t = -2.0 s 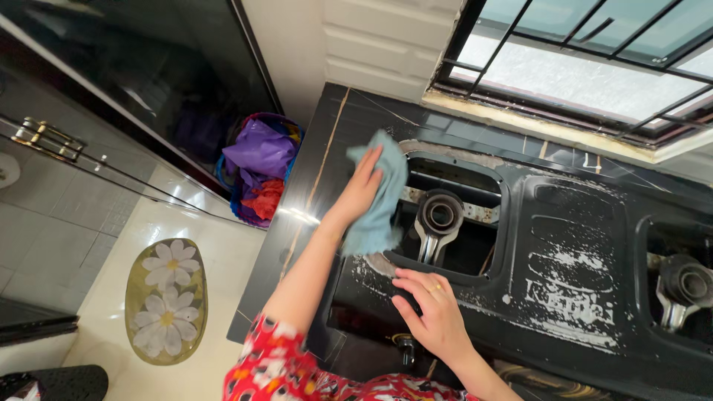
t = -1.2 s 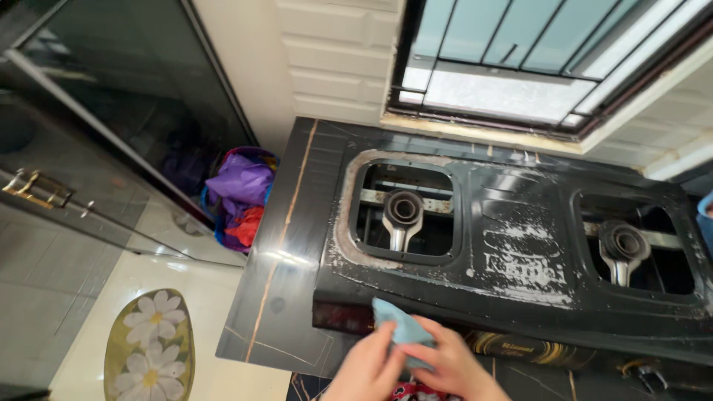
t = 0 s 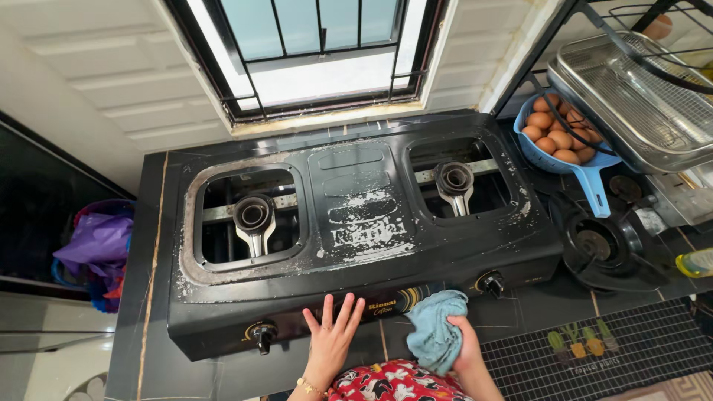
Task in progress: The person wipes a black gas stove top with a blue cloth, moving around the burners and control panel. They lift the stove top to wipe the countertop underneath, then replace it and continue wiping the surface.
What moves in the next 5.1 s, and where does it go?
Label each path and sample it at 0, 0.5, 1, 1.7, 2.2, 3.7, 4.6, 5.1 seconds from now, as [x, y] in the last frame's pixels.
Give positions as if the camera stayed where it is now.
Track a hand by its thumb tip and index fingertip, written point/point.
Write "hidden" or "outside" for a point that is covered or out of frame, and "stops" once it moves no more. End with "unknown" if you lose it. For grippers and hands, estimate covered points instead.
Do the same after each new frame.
light blue cloth: [436, 330] [452, 284] [478, 188] [436, 193] [404, 196] [372, 170] [224, 203] [173, 216]
black two-burner gas stove: [362, 223] [348, 200] [354, 115] [346, 90] [349, 83] [330, 80] stops
left hand: [339, 329]/[361, 300] [319, 266]/[327, 250] [306, 131]/[306, 108] [299, 82]/[295, 64] [297, 79]/[295, 59] [295, 95]/[273, 43] [303, 80]/[275, 49] [338, 71]/[333, 74]
right hand: [449, 317]/[437, 307] [469, 282]/[458, 257] [469, 187]/[496, 168] [263, 289]/[250, 273] [403, 208]/[415, 183] [373, 195]/[380, 177] [221, 245]/[216, 230] [185, 236]/[173, 221]

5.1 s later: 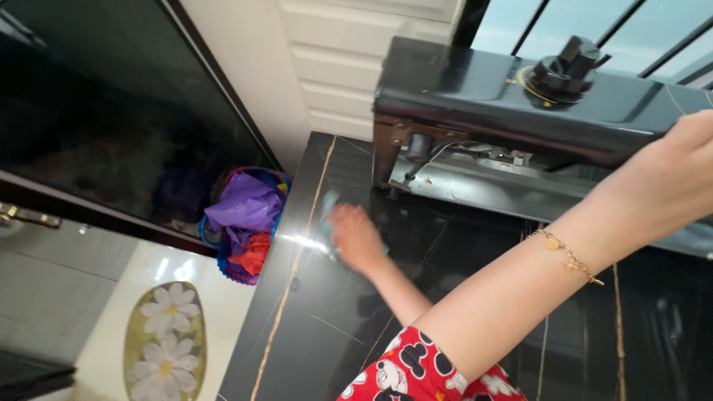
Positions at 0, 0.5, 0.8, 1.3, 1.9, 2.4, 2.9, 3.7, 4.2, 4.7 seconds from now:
light blue cloth: [333, 214] [350, 312] [350, 312] [378, 260] [401, 256] [399, 250] [384, 250] [378, 308] [279, 360] [350, 222]
black two-burner gas stove: [590, 139] [591, 126] [569, 130] [571, 129] [584, 130] [587, 139] [576, 128] [589, 145] [571, 140] [556, 136]
left hand: [694, 172]/[685, 173] [698, 131]/[702, 116] [535, 214]/[561, 177] [381, 258]/[359, 241] [397, 250]/[388, 227] [396, 244]/[390, 222] [385, 246]/[374, 218] [376, 311]/[366, 278] [277, 352]/[252, 334] [347, 215]/[329, 197]
right hand: [335, 239]/[330, 218] [633, 235]/[648, 219] [632, 168]/[694, 144] [670, 179]/[655, 164] [691, 183]/[667, 164] [687, 190]/[672, 161] [685, 191]/[678, 182] [617, 156]/[693, 111] unknown

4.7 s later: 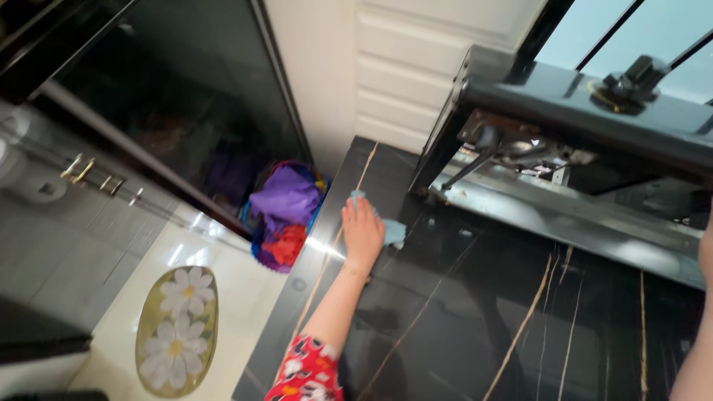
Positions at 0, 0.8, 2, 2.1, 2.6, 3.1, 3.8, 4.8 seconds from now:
light blue cloth: [382, 226] [461, 286] outside outside outside outside outside outside
black two-burner gas stove: [602, 167] [663, 188] [584, 351] [588, 352] [578, 348] [595, 329] stops
left hand: [379, 220]/[364, 200] [455, 285]/[444, 254] outside/[505, 389] outside/[509, 392] outside outside outside outside
right hand: [695, 194]/[699, 186] [690, 208]/outside outside outside outside outside outside outside

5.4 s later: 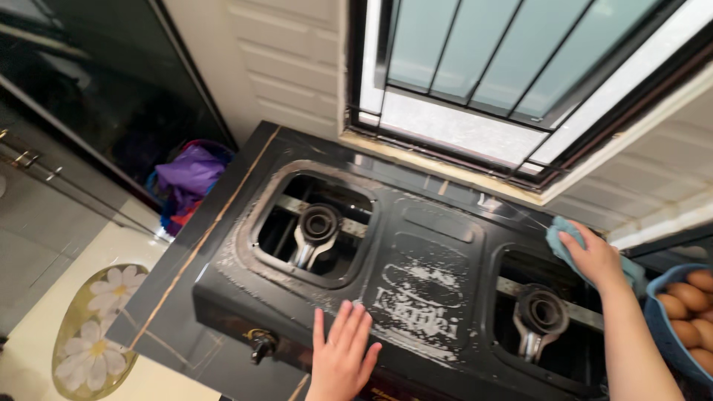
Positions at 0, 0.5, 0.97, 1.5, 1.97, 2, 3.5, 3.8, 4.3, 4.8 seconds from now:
light blue cloth: [574, 245] [395, 185] [275, 160] [248, 210] [214, 258] [206, 258] [459, 225] [332, 291] [379, 355] outside
left hand: [376, 345]/[365, 316] [379, 343]/[383, 334] [239, 303]/[200, 271] [244, 314]/[185, 282] [244, 324]/[183, 291] [244, 327]/[181, 294] [241, 281]/[243, 261] [240, 275]/[237, 254] [309, 377]/[308, 326] outside/[396, 376]
right hand: [561, 235]/[567, 222] [375, 168]/[391, 168] [267, 161]/[281, 155] [243, 228]/[256, 222] [205, 291]/[219, 287] [191, 299]/[206, 294] [441, 230]/[460, 215] [297, 323]/[315, 296] [335, 384]/[357, 371] outside/[412, 395]

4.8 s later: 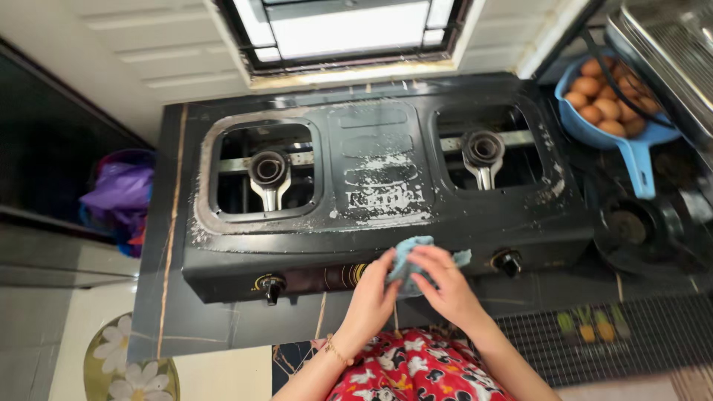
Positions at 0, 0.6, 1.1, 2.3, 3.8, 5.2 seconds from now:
light blue cloth: [418, 263] [509, 273] [451, 190] [376, 186] [523, 161] [513, 129]
left hand: [399, 281]/[394, 249] [467, 336]/[458, 272] [351, 215]/[346, 203] [394, 249]/[366, 225] [441, 247]/[437, 226] [422, 255]/[418, 243]
right hand: [415, 279]/[413, 258] [511, 306]/[494, 294] [556, 174]/[541, 145] [365, 188]/[353, 155] [534, 171]/[555, 147] [510, 90]/[506, 92]

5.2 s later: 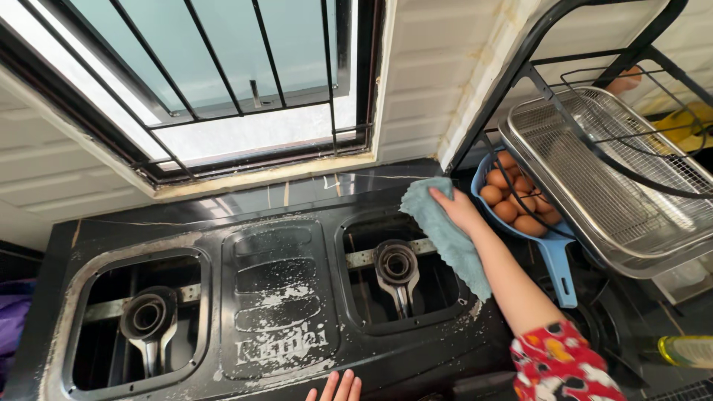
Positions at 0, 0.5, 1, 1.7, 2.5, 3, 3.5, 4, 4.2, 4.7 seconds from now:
light blue cloth: [444, 228] [477, 334] [373, 373] [208, 392] [294, 360] [288, 250] [291, 236] [290, 241] [289, 244] [274, 361]
left hand: [361, 394]/[355, 380] outside/[359, 377] outside outside outside/[260, 348] [276, 252]/[265, 223] [270, 211]/[261, 228] [270, 232]/[254, 213] [276, 254]/[255, 225] outside/[243, 385]
right hand: [433, 192]/[432, 189] [451, 327]/[470, 302] outside/[317, 376] [311, 356]/[287, 339] [280, 387]/[289, 334] [276, 244]/[283, 214] [276, 210]/[300, 219] [291, 215]/[309, 198] [288, 236]/[306, 209] [277, 388]/[286, 343]

